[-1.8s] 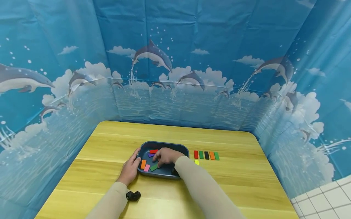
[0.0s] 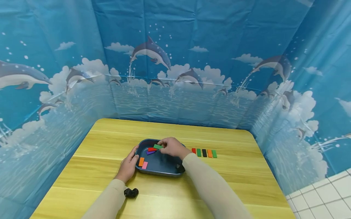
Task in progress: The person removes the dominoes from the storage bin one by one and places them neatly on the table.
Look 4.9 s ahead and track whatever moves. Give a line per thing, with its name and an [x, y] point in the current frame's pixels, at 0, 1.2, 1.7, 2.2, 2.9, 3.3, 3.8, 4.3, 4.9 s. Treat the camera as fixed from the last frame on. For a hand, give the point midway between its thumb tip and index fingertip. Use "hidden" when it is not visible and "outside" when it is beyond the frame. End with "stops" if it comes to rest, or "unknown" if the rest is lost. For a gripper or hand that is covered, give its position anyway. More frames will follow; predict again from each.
green domino: [158, 147] [195, 147] [203, 161] [204, 165] [202, 165] [201, 164] [201, 163] stops
right hand: [164, 148] [201, 149] [208, 163] [209, 167] [208, 167] [206, 166] [205, 165] [205, 162] [173, 150]

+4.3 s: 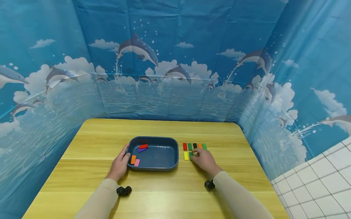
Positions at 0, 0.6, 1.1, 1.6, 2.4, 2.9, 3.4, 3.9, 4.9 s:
red domino: [144, 147] [144, 147] [144, 147] [144, 147] [145, 149] [145, 149] [145, 148] [149, 143] [188, 145]
right hand: [196, 155] [164, 146] [152, 144] [151, 147] [152, 150] [153, 150] [153, 148] [157, 144] [196, 147]

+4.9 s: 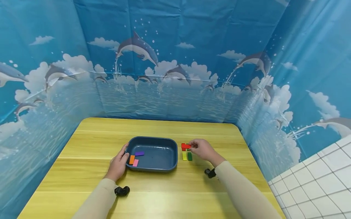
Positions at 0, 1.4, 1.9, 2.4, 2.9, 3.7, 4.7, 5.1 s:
red domino: [186, 146] [197, 157] stops
right hand: [194, 147] [205, 161] [203, 159] [202, 159] [201, 160] [195, 147] [147, 146] [144, 149]

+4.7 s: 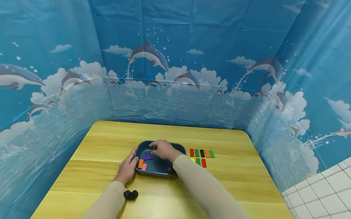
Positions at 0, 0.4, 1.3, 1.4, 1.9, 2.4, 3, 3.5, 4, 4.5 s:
purple domino: [148, 158] [148, 158] [149, 159] [148, 159] [148, 159] [147, 156] [146, 152] [147, 152] [164, 144] [205, 152]
right hand: [156, 150] [153, 153] [154, 160] [154, 160] [154, 160] [153, 157] [152, 153] [154, 153] [170, 146] [211, 154]

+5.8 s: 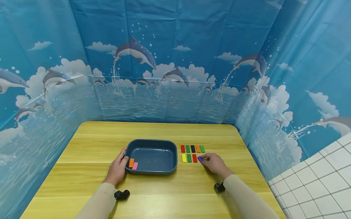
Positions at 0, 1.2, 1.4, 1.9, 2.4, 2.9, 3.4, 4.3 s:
right hand: [207, 160] [206, 159] [206, 159] [206, 159] [206, 159] [206, 155] [172, 145] [138, 161]

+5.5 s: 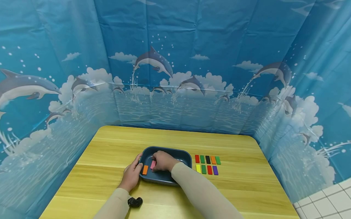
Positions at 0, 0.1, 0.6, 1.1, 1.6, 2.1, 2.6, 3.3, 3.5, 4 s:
pink domino: [153, 165] [153, 165] [156, 157] [186, 148] [218, 159] [222, 171] [221, 172] [221, 171] [221, 171] [221, 175]
right hand: [158, 166] [158, 167] [161, 159] [190, 149] [221, 160] [227, 172] [226, 173] [227, 173] [226, 172] [202, 157]

